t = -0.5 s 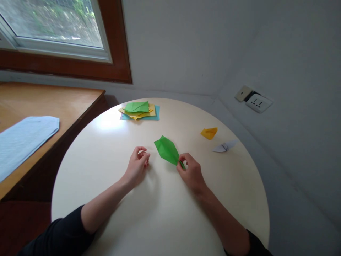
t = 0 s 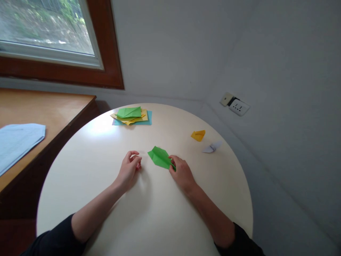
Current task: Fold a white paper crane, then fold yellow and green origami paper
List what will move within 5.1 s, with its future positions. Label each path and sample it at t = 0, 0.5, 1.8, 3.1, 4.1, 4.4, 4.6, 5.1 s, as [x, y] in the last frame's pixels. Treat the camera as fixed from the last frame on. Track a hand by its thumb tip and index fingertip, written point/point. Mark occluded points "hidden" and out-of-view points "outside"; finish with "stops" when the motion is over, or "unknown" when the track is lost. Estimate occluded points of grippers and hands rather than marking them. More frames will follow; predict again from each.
green origami paper: [161, 158] [166, 146] hidden [185, 128] stops
left hand: [143, 157]/[139, 154] [141, 156]/[137, 154] [141, 153]/[137, 154] [146, 161]/[148, 160] unknown
right hand: [173, 166]/[168, 159] [178, 151]/[174, 149] unknown

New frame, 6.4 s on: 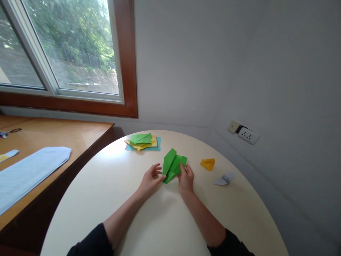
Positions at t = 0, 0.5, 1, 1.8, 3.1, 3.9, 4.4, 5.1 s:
green origami paper: [173, 165] [166, 163] [166, 162] [165, 161] [163, 162] [162, 163] [160, 163] [159, 162]
left hand: [166, 175]/[161, 165] [162, 174]/[161, 169] [163, 174]/[157, 173] [163, 172]/[155, 170] [158, 168]/[158, 162] [155, 166]/[153, 162] [154, 168]/[149, 167] [152, 167]/[148, 165]
right hand: [181, 163]/[180, 164] [170, 168]/[172, 168] [166, 172]/[171, 171] [167, 172]/[172, 168] [169, 171]/[176, 161] [169, 175]/[171, 174] [171, 175]/[173, 175] [164, 176]/[168, 171]

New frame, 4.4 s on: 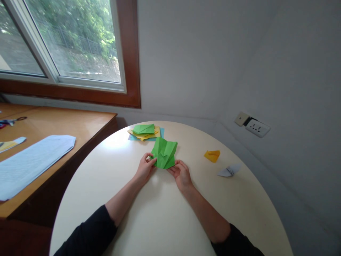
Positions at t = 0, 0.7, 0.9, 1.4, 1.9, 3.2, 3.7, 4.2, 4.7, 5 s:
green origami paper: [164, 153] [163, 152] [162, 152] [163, 155] [162, 155] [161, 156] [162, 161] [164, 168] stops
left hand: [158, 158]/[152, 157] [156, 157]/[151, 155] [155, 157]/[152, 153] [154, 157]/[153, 153] [158, 162]/[158, 154] [157, 161]/[158, 155] [154, 155]/[157, 155] [156, 158]/[159, 158] [155, 164]/[157, 155] [155, 166]/[161, 161]
right hand: [174, 165]/[177, 165] [168, 166]/[172, 161] [169, 165]/[171, 159] [171, 165]/[172, 159] [168, 165]/[170, 159] [167, 169]/[163, 168] [165, 180]/[158, 175] [165, 192]/[160, 188] stops

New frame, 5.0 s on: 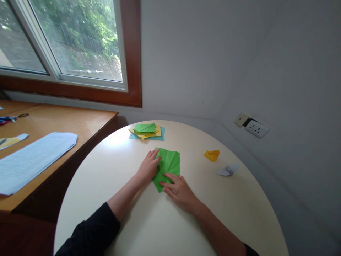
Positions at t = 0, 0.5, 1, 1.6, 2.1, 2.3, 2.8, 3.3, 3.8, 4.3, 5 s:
left hand: [156, 164]/[162, 159] [165, 168]/[166, 160] [167, 170]/[166, 160] [164, 169]/[166, 159] [162, 178]/[167, 162] [166, 184]/[168, 162] [169, 187]/[168, 162] [170, 189]/[168, 162] unknown
right hand: [164, 188]/[159, 184] [169, 179]/[166, 171] [172, 176]/[169, 169] [173, 180]/[168, 171] [172, 181]/[168, 172] [175, 183]/[168, 175] [176, 187]/[169, 184] [182, 191]/[177, 189] [169, 165]/[167, 157] [168, 169]/[169, 160] unknown

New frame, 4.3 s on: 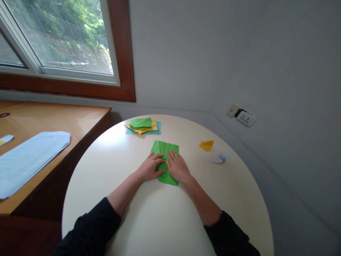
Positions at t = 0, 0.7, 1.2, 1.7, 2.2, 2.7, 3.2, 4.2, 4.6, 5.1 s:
left hand: [165, 171]/[166, 163] [161, 158]/[163, 155] [157, 165]/[152, 173] [157, 172]/[160, 167] [166, 178]/[163, 163] [169, 179]/[163, 163] [168, 182]/[166, 166] [155, 190]/[158, 188] [172, 157]/[171, 151] [167, 153]/[162, 149]

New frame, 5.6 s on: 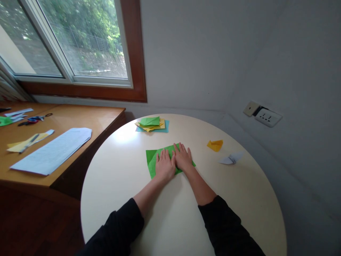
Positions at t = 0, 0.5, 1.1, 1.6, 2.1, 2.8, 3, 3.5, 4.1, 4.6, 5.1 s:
left hand: [174, 156]/[168, 151] [172, 164]/[167, 154] stops

